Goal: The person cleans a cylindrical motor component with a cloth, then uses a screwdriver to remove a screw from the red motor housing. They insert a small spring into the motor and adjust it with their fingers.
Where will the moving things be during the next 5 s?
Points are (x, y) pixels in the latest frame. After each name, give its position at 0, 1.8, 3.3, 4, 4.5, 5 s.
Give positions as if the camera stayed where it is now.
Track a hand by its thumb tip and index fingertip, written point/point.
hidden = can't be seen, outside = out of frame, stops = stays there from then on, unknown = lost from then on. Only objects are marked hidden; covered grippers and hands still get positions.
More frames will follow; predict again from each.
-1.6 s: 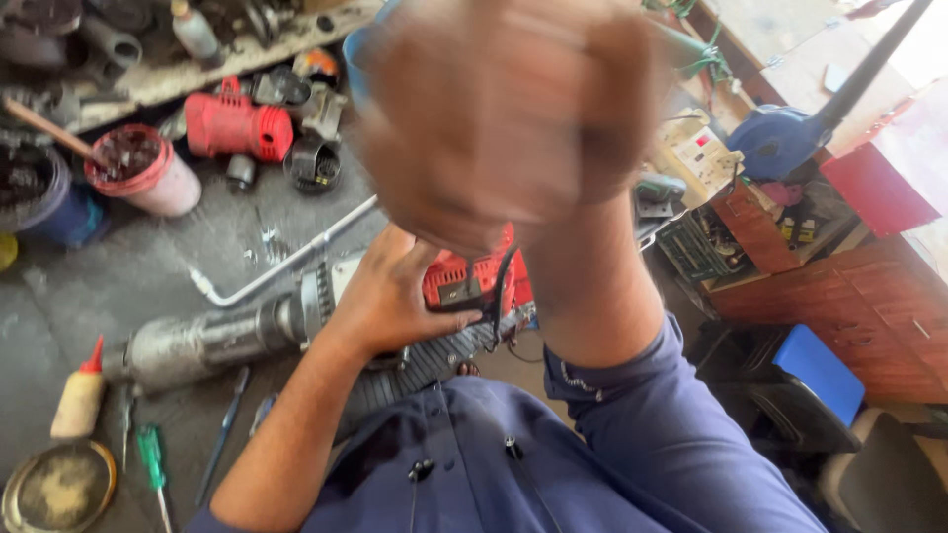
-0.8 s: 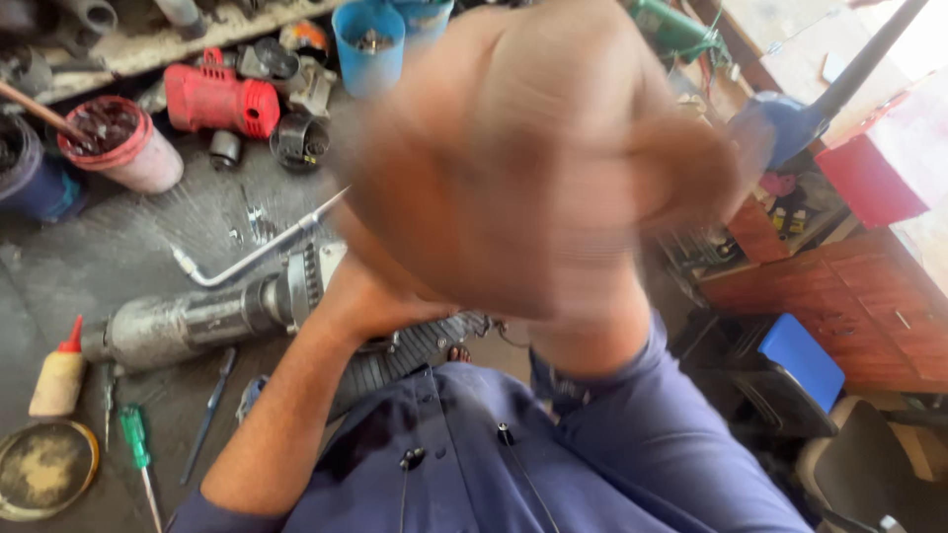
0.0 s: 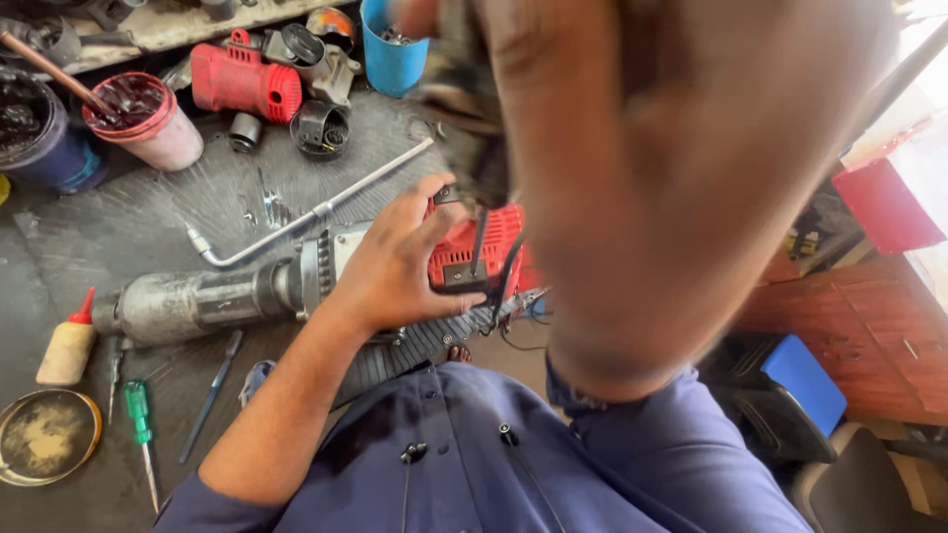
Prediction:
cloth-wrapped red-handled screwdriver: (467, 126) (472, 154) (536, 145) (463, 157) (441, 132) (448, 166)
left hand: (473, 303)/(465, 214) (479, 244)/(485, 231) (464, 248)/(473, 227) (466, 238)/(476, 226) (473, 240)/(479, 206) (453, 256)/(455, 249)
right hand: (650, 96)/(580, 137) outside/(573, 11) (448, 31)/(444, 75) (347, 275)/outside (261, 208)/outside (473, 297)/(446, 105)

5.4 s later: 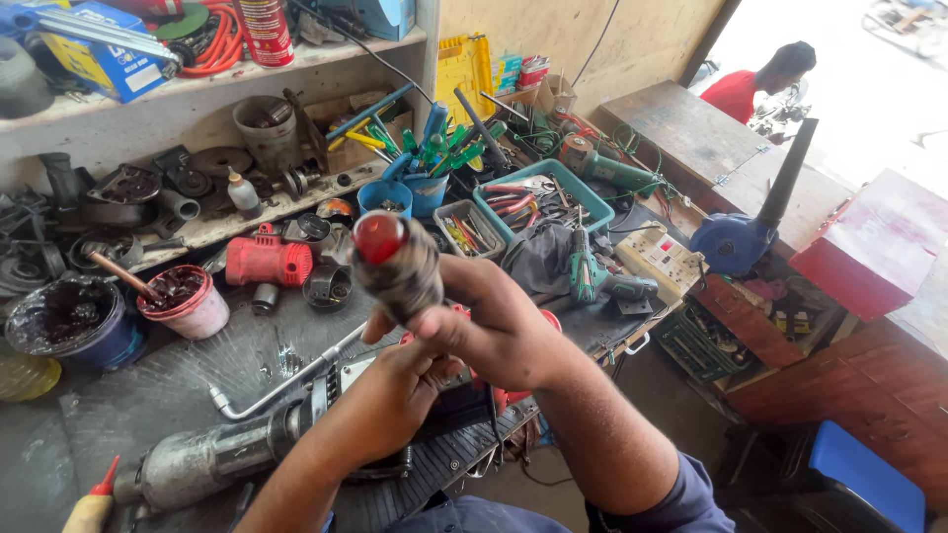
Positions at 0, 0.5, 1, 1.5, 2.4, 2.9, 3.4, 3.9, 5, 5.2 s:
cloth-wrapped red-handled screwdriver: (403, 278) (402, 265) (475, 239) (499, 240) (420, 268) (411, 250) (371, 285) hidden (376, 292) (384, 311)
left hand: (451, 370)/(453, 356) (469, 392)/(445, 360) (469, 384)/(450, 376) (403, 342)/(413, 334) (445, 378)/(447, 364) (449, 369)/(445, 360) (455, 398)/(420, 317) (463, 388)/(444, 314) (310, 360)/(295, 385) (320, 368)/(309, 388)
right hand: (414, 349)/(396, 310) (436, 335)/(433, 329) (464, 305)/(453, 296) (473, 304)/(459, 286) (426, 326)/(420, 321) (442, 326)/(504, 159) (362, 228)/(344, 253) (395, 265)/(409, 314) (401, 240)/(394, 267) (417, 281)/(400, 295)

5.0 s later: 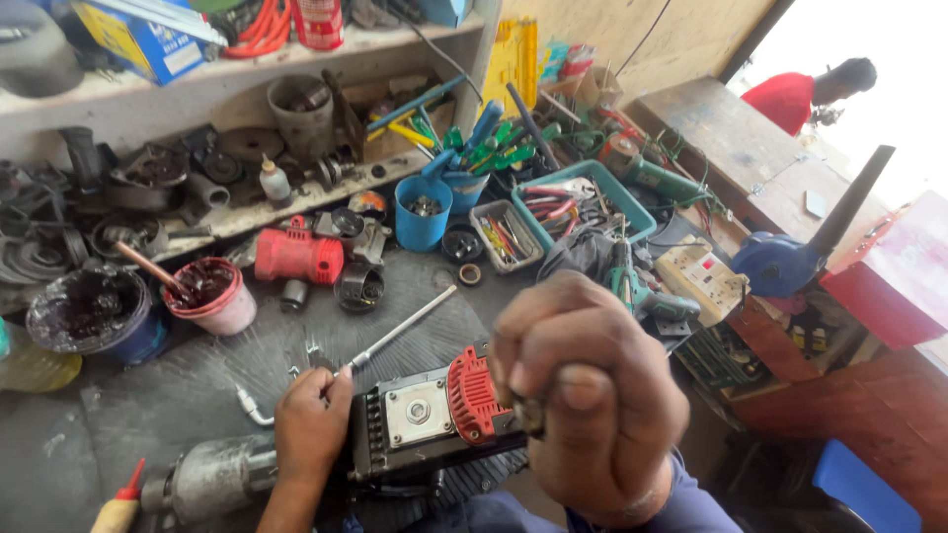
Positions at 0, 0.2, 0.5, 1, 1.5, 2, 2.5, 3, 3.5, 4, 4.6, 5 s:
cloth-wrapped red-handled screwdriver: (529, 415) (538, 439) (552, 425) (574, 402) (573, 355) (554, 367) (558, 378) (548, 335) (613, 423) (619, 497) (544, 377) (538, 338)
left hand: (344, 370)/(328, 396) (354, 379)/(341, 398) (352, 379)/(340, 394) (354, 370)/(339, 390) (354, 371)/(336, 397) (354, 369)/(338, 391) (354, 369)/(340, 388) (359, 368)/(342, 389) (359, 367)/(342, 389) (358, 366)/(344, 384) (355, 362)/(338, 385) (339, 362)/(326, 350)
right hand: (582, 371)/(530, 365) (605, 429)/(538, 402) (605, 384)/(550, 407) (641, 341)/(585, 338) (627, 303)/(575, 322) (598, 314)/(549, 336) (624, 369)/(556, 379) (556, 260)/(521, 270) (661, 264)/(606, 324) (610, 429)/(547, 489) (557, 303)/(488, 344) (571, 235)/(505, 259)

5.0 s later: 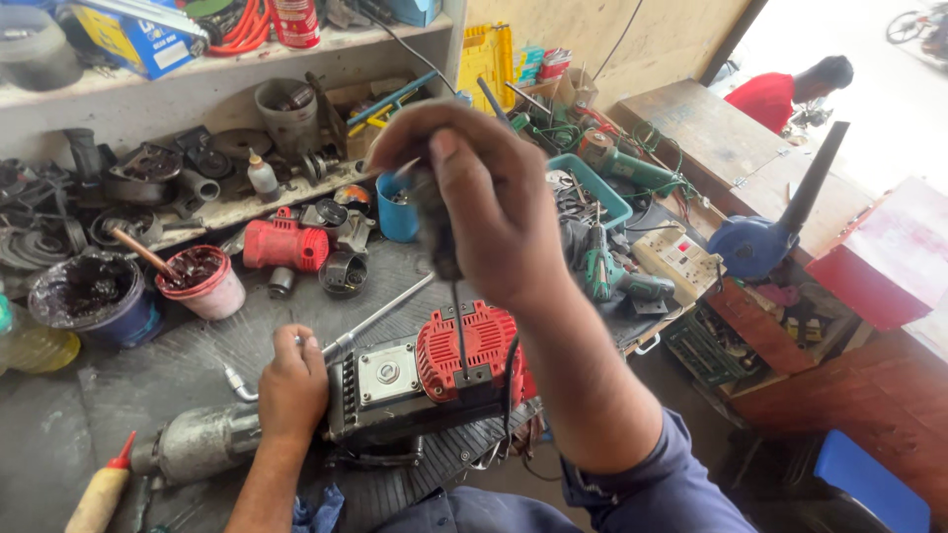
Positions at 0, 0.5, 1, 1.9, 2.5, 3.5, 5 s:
cloth-wrapped red-handled screwdriver: (437, 230) (431, 284) (466, 281) (416, 266) (459, 277) (407, 288) (502, 251)
left hand: (316, 332)/(305, 323) (319, 333)/(317, 323) (413, 382)/(412, 356) (469, 344)/(469, 342) (493, 348)/(488, 338) (462, 363)/(460, 369) (469, 375)/(451, 382)
right hand: (452, 133)/(404, 162) (457, 225)/(421, 277) (496, 265)/(478, 291) (409, 236)/(391, 209) (304, 328)/(379, 188) (434, 361)/(441, 313) (530, 327)/(524, 321)

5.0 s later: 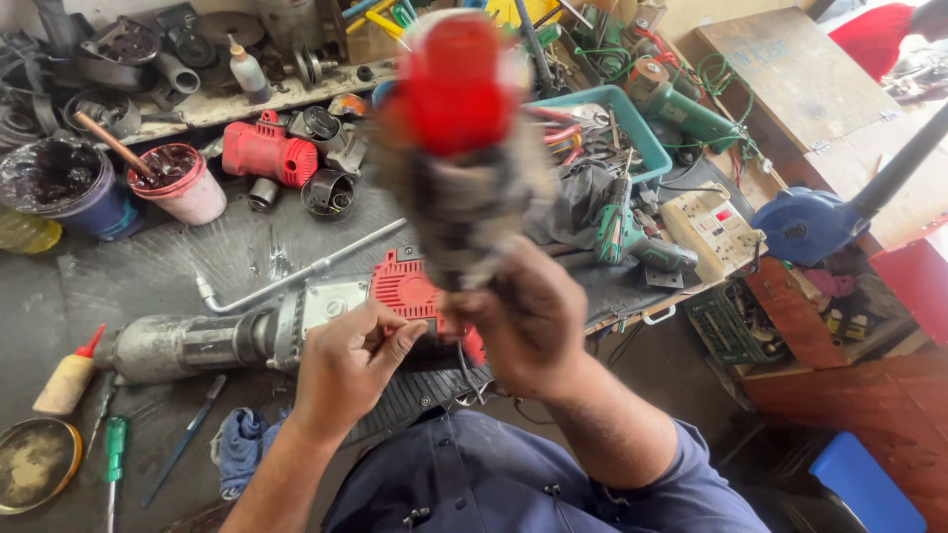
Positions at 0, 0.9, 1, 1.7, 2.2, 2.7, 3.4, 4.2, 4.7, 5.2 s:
cloth-wrapped red-handled screwdriver: (462, 192) (567, 340) stops
small square metal cover plate: (410, 328) (410, 328) (410, 328) (410, 328) (410, 328) (410, 328) (418, 334) (434, 381) (366, 439) (302, 453)
red and grey demolition hammer: (311, 323) (311, 323) (311, 323) (328, 317) (333, 315) (341, 318) (323, 327) stops
left hand: (419, 328)/(400, 331) (341, 358)/(355, 373) (361, 382)/(379, 386) (386, 356)/(416, 358) (419, 360)/(427, 356) (438, 374)/(432, 364) (416, 357)/(410, 311) (431, 427)/(442, 396) (348, 435)/(362, 422) (305, 490)/(312, 477)
right hand: (473, 292)/(468, 283) (572, 301)/(574, 272) (573, 297)/(585, 276) (430, 351)/(419, 313) (435, 350)/(421, 306) (436, 348)/(427, 309) (432, 415)/(452, 370) (476, 399)/(447, 376) (392, 428)/(384, 406) (332, 453)/(330, 436)

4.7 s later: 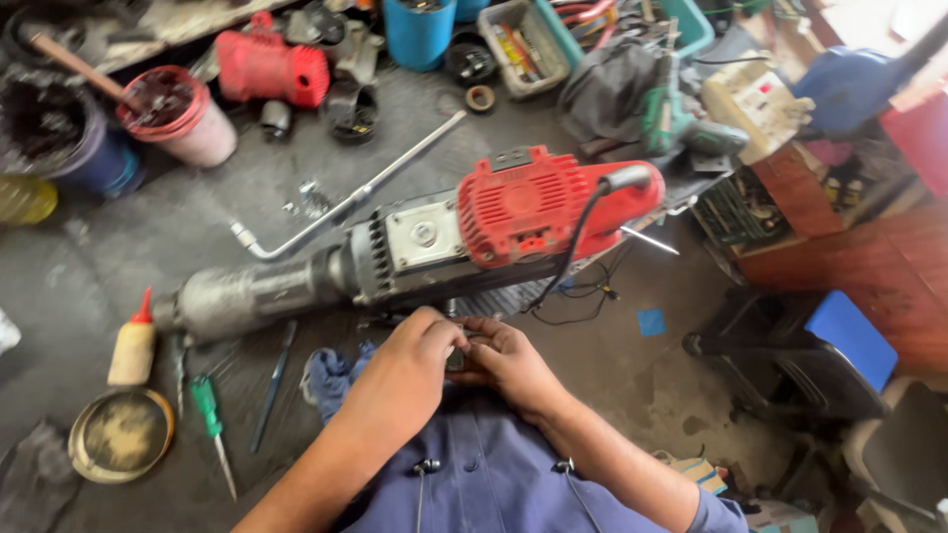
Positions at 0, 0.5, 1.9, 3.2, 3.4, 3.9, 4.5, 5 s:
green-handled screwdriver: (213, 428) (213, 428) (213, 412) (544, 331) (533, 329) (512, 323) (524, 321) (533, 332)
small square metal cover plate: (458, 355) (395, 377) (247, 370) stops
red and grey demolition hammer: (412, 252) (412, 252) (412, 252) (412, 252) (412, 252) (423, 247) (431, 255) (437, 248)
left hand: (445, 353)/(455, 339) (407, 410)/(409, 397) (227, 422)/(198, 420) (542, 288)/(499, 240) (546, 277)/(495, 219) (524, 262)/(487, 225) (507, 258)/(496, 233) (528, 317)/(551, 287)
right hand: (470, 343)/(453, 324) (416, 374)/(404, 359) (441, 364)/(433, 353) (567, 472)/(547, 439) (555, 458)/(538, 429) (529, 452)/(520, 426) (552, 443)/(552, 420) (564, 499)/(540, 437)

